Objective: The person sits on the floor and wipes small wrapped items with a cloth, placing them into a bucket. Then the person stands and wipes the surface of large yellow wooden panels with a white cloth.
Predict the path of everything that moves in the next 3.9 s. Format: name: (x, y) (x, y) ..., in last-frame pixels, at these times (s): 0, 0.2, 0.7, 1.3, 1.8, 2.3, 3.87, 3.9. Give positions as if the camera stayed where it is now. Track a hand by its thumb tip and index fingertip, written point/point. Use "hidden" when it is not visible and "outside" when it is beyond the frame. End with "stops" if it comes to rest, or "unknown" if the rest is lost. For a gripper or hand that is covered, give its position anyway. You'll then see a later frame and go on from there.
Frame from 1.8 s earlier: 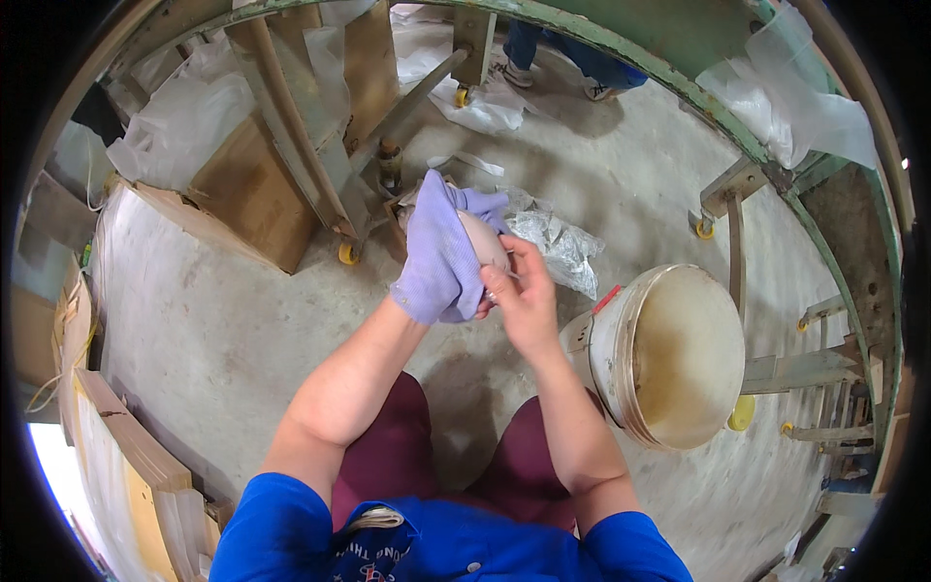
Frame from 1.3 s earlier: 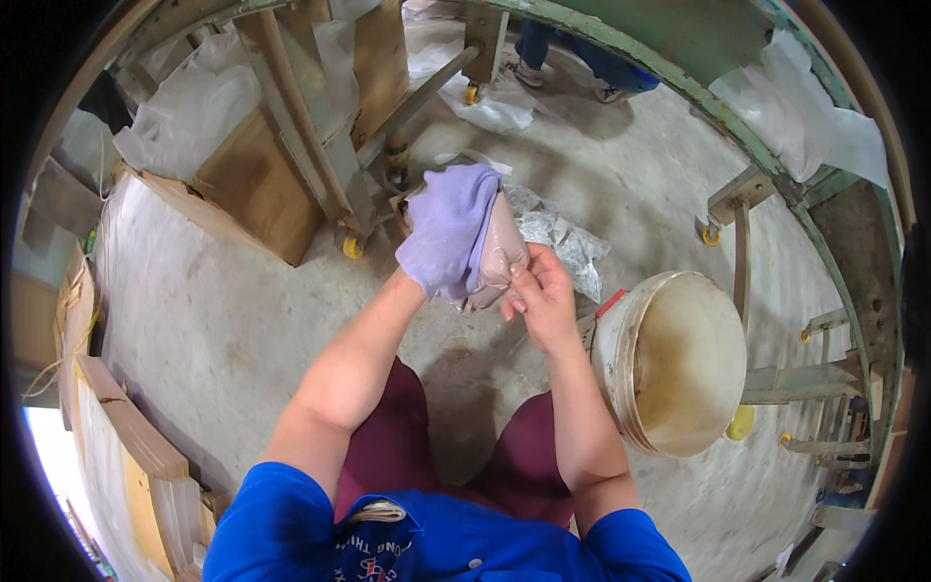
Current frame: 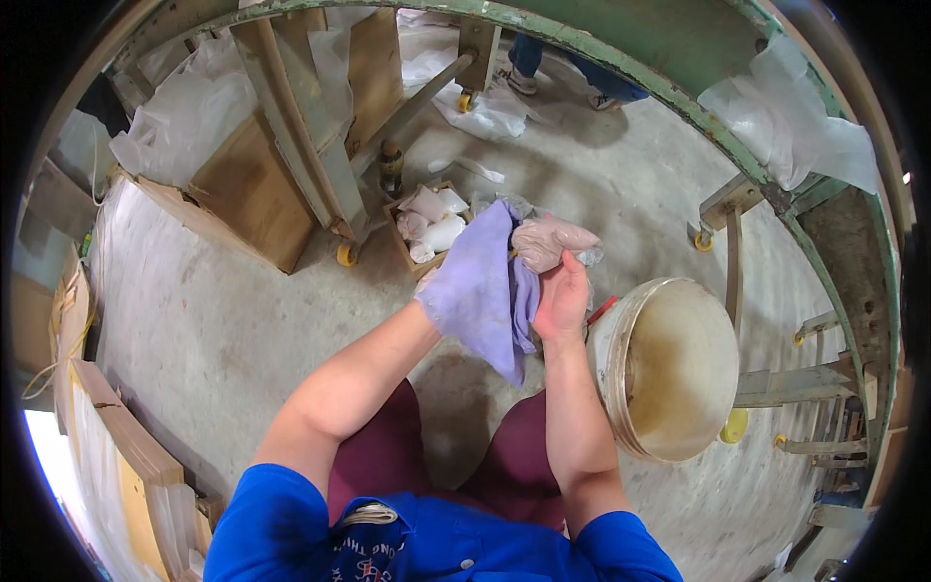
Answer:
purple cloth: (482, 291) (490, 287) (486, 253) (495, 267) (482, 273) (420, 236) (463, 263) (460, 259)
pink plastic-wrapped packet: (551, 242) (568, 253) (552, 231) (563, 257) (546, 271) (540, 265) (549, 269) (555, 268)
left hand: (517, 216)/(535, 222) (548, 272)/(552, 235) (533, 241)/(523, 234) (551, 242)/(539, 249) (523, 227)/(524, 240) (455, 203)/(445, 202) (508, 250)/(502, 242) (508, 243)/(501, 236)
right hand: (570, 246)/(547, 218) (569, 260)/(553, 219) (558, 250)/(531, 230) (572, 255)/(550, 231) (566, 256)/(540, 246) (557, 248)/(532, 242) (553, 257)/(548, 246) (556, 257)/(551, 246)

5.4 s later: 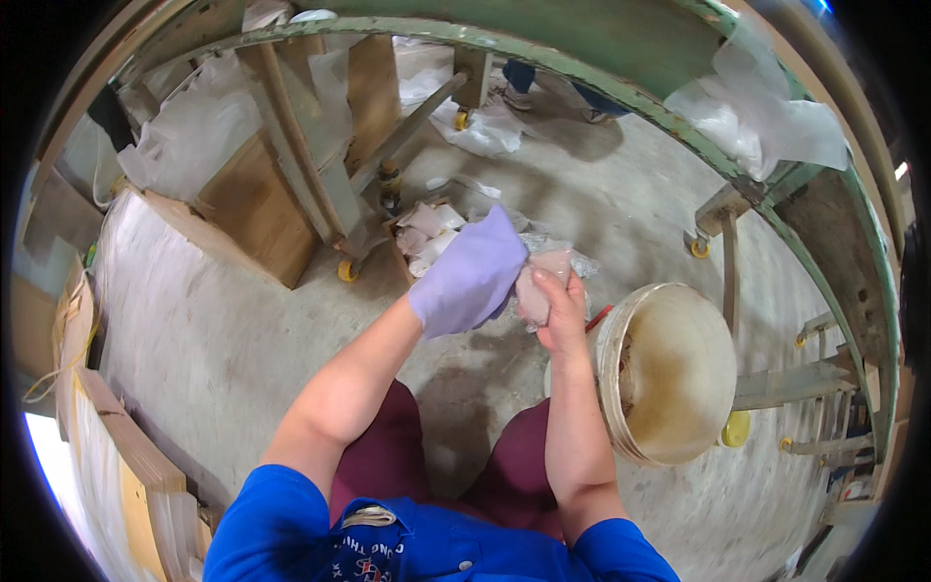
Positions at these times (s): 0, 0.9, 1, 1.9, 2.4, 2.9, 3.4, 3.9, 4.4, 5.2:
purple cloth: (471, 275) (466, 268) (482, 272) (493, 290) (447, 291) (545, 311) (440, 258) (469, 263) (462, 255) (511, 268)
pink plastic-wrapped packet: (543, 285) (861, 287) (850, 289) (843, 282) stops
pink plastic-wrapped packet: hidden hidden hidden hidden (633, 370) (609, 333) (485, 274) (492, 261) (488, 262) (487, 273)
left hand: (509, 260)/(504, 247) (483, 215)/(488, 238) (504, 224)/(505, 248) (505, 237)/(508, 243) (478, 302)/(450, 258) (597, 320)/(598, 286) (457, 203)/(465, 211) (496, 256)/(488, 233) (492, 239)/(488, 230) (455, 205)/(490, 219)
right hand: (537, 270)/(535, 257) (853, 288)/(858, 284) (841, 289)/(844, 288) (645, 364)/(655, 365) (622, 353)/(624, 357) (627, 324)/(604, 331) (512, 273)/(486, 271) (542, 275)/(545, 259) (527, 262)/(488, 247) (505, 299)/(512, 269)

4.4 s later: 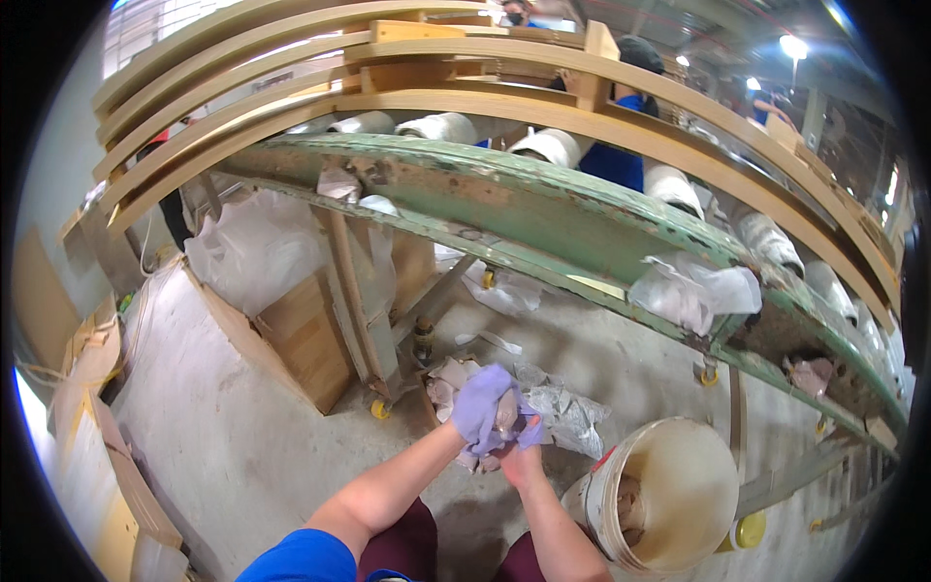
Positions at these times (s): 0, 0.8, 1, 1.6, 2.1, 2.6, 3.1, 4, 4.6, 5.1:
purple cloth: (484, 404) (526, 417) (485, 402) (484, 400) (494, 421) (475, 419) (443, 429) (464, 424) stops
pink plastic-wrapped packet: (506, 412) (505, 421) (509, 401) (514, 406) (522, 414) (506, 409) (491, 445) (499, 448) stops
left hand: (511, 393)/(508, 385) (481, 363)/(510, 376) (498, 371)/(521, 372) (496, 386)/(494, 371) (508, 407)/(512, 392) (489, 395)/(487, 382) (441, 403)/(446, 388) (372, 334)/(373, 326) (502, 335)/(505, 326) (623, 508)/(622, 494)
right hand: (540, 413)/(507, 399) (519, 443)/(526, 418) (537, 433)/(532, 415) (522, 386)/(525, 391) (528, 390)/(524, 402) (492, 409)/(500, 387) (492, 429)/(502, 422) (483, 433)/(492, 436) (482, 477)/(482, 478) (698, 507)/(687, 512)

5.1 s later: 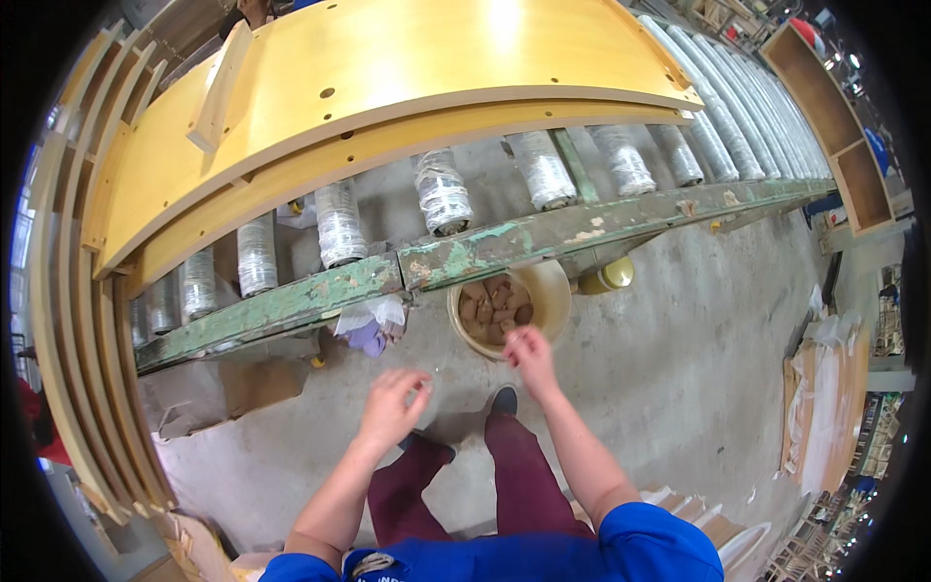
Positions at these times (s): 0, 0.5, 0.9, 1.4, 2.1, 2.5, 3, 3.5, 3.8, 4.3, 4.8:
left hand: (426, 394)/(424, 384) (417, 518)/(406, 506) (423, 541)/(406, 529) (415, 574)/(417, 569) (426, 535)/(419, 532) (502, 499)/(487, 487) (533, 538)/(490, 502) (441, 542)/(432, 525) (369, 530)/(369, 522) (368, 538)/(372, 530) (458, 492)/(448, 491)
right hand: (507, 337)/(505, 339) (518, 435)/(518, 426) (583, 484)/(589, 468) (549, 519)/(560, 513) (578, 533)/(579, 523) (632, 537)/(627, 534) (635, 498)/(632, 491) (626, 469)/(626, 461) (532, 437)/(534, 427) (431, 415)/(433, 401) (431, 393)/(431, 383)

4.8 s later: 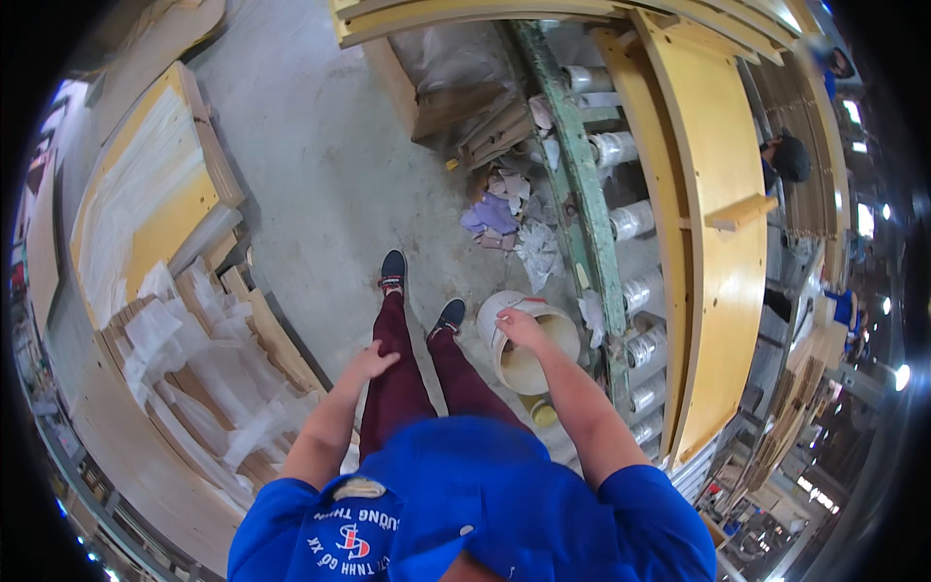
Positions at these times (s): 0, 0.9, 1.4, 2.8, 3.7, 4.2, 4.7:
white plastic packet: hidden hidden hidden (466, 260) (473, 280) (471, 274) (551, 292)
thin metal blade with taped handle: hidden hidden hidden hidden hidden (565, 304) (627, 308)
left hand: (402, 354)/(382, 333) (396, 329)/(388, 326) (400, 303)/(402, 307) (460, 267)/(456, 229) (485, 274)/(482, 277) (486, 254)/(480, 272) (541, 265)/(555, 278)
right hand: (495, 324)/(496, 317) (511, 239)/(513, 239) (539, 202)/(545, 197) (476, 259)/(477, 263) (567, 282)/(577, 274) (562, 297)/(569, 293) (620, 322)/(630, 305)

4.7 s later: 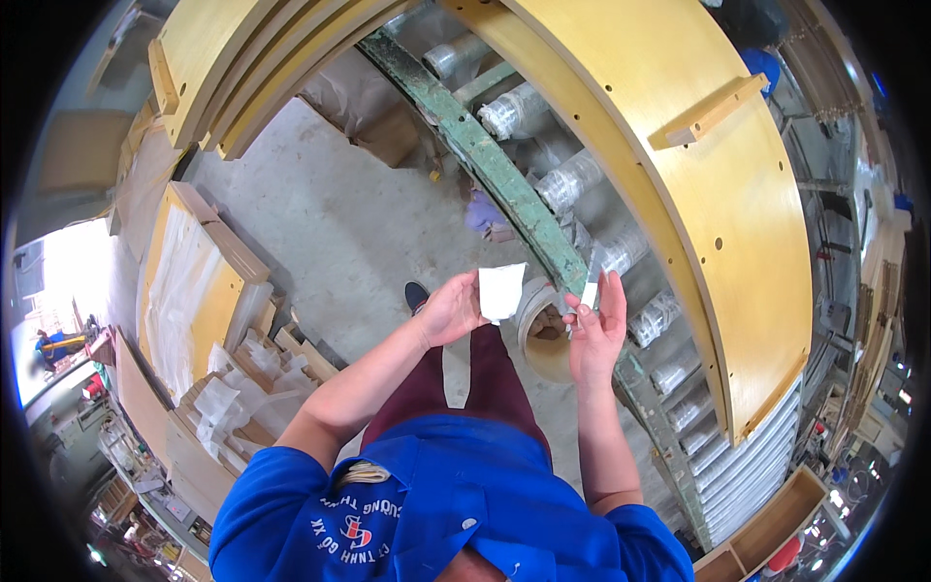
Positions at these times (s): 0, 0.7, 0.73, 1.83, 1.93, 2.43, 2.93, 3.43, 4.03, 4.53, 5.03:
white plastic packet: (500, 291) (532, 283) (532, 279) (523, 257) (523, 257) (521, 257) (520, 258) (519, 256) (514, 291) (500, 288) (515, 262)
thin metal blade with taped handle: (591, 285) (572, 269) (573, 266) (542, 243) (542, 244) (540, 243) (539, 242) (539, 253) (569, 262) (532, 299) (569, 281)
left hand: (475, 268)/(505, 272) (539, 283)/(536, 271) (539, 278)/(535, 266) (525, 231)/(517, 248) (524, 230)/(516, 245) (520, 230)/(514, 246) (519, 229)/(515, 245) (518, 229)/(514, 245) (522, 292)/(524, 283) (510, 268)/(507, 279) (535, 244)/(513, 255)
right hand: (583, 305)/(597, 279) (552, 278)/(553, 272) (551, 272)/(554, 268) (554, 264)/(548, 241) (553, 264)/(546, 241) (550, 262)/(543, 240) (551, 262)/(544, 241) (552, 284)/(547, 257) (558, 288)/(556, 278) (536, 309)/(546, 309) (571, 297)/(577, 265)

